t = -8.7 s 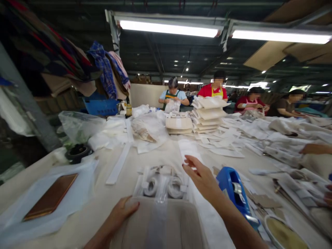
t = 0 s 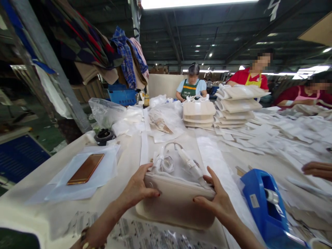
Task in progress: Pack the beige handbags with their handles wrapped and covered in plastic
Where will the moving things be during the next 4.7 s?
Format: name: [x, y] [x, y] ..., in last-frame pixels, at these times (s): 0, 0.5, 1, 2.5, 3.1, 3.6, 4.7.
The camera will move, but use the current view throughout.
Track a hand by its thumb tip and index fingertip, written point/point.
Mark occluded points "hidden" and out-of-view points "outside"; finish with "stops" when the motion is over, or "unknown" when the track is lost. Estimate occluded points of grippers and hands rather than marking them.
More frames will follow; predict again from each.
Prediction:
left hand: [157, 192]/[154, 166] [155, 173]/[157, 168] [151, 170]/[153, 168] [152, 170]/[155, 166] [151, 165]/[151, 173] [158, 175]/[151, 176] [158, 169]/[154, 175]
right hand: [197, 195]/[208, 169] [198, 191]/[206, 172] [196, 188]/[204, 171] [161, 172]/[159, 179] [157, 171]/[158, 178] [197, 167]/[194, 169] [191, 179]/[193, 182]

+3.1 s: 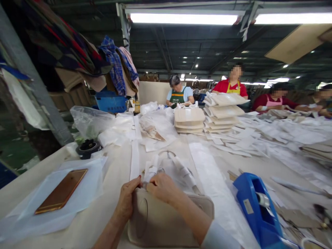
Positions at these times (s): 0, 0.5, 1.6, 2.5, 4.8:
left hand: [142, 178]/[141, 188] [150, 190]/[142, 192] [149, 182]/[146, 189] [169, 178]/[173, 175] unknown
right hand: [148, 185]/[150, 193] [191, 177]/[187, 180] [186, 190]/[187, 193] [186, 189]/[190, 189] outside/[315, 248]

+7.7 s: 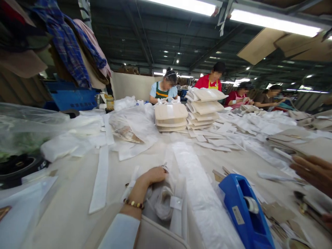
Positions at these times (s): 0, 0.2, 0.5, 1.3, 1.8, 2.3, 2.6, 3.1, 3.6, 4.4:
beige handbag with wrapped handles: [145, 228] [153, 231] [160, 239] [159, 215] [160, 208] [159, 211] [153, 222] [152, 224] [154, 213] [151, 216]
translucent white plastic strip: hidden hidden hidden hidden [163, 162] [163, 165] [163, 166] [163, 167] [162, 164] [157, 164]
left hand: [171, 175]/[169, 177] [172, 175]/[170, 173] [170, 172]/[169, 170] [159, 172]/[161, 174] [162, 172]/[165, 164] [162, 169]/[164, 167] [164, 172]/[165, 173] [163, 171]/[162, 175] [158, 158]/[158, 166] [155, 154]/[156, 162]

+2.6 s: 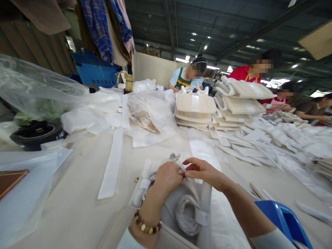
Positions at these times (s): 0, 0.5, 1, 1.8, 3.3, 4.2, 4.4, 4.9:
beige handbag with wrapped handles: [163, 230] [164, 236] [170, 229] [167, 232] outside outside outside outside
translucent white plastic strip: [182, 167] [183, 168] [183, 165] [177, 164] [181, 200] [160, 229] [156, 248] outside
left hand: [181, 174]/[182, 174] [182, 174]/[181, 178] [182, 159]/[179, 168] [180, 154]/[177, 163] [183, 173]/[179, 170] [159, 151]/[165, 150] [161, 152]/[167, 151] outside/[174, 248]
right hand: [185, 173]/[183, 167] [189, 175]/[185, 166] [185, 174]/[176, 167] [180, 160]/[175, 153] [170, 194]/[178, 160] outside outside outside

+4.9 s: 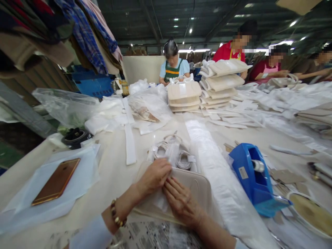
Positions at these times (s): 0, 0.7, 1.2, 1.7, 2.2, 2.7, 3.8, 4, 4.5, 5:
beige handbag with wrapped handles: [172, 190] [174, 193] [174, 193] [175, 185] [178, 186] stops
translucent white plastic strip: [167, 180] [167, 210] [170, 227] [171, 225] [173, 228] [176, 203] [176, 188] stops
left hand: [169, 169]/[175, 168] [170, 204]/[172, 180] [160, 219]/[172, 182] [165, 202]/[175, 176] [173, 204]/[178, 177] [172, 208]/[178, 180] [171, 210]/[173, 172] [171, 210]/[173, 173] [172, 211]/[175, 176] [173, 214]/[177, 181]
right hand: [171, 195]/[160, 187] outside/[171, 245] outside outside outside [189, 186]/[175, 171] [179, 188]/[176, 190] [179, 189]/[176, 192] [180, 193]/[176, 196] [183, 197]/[176, 202]

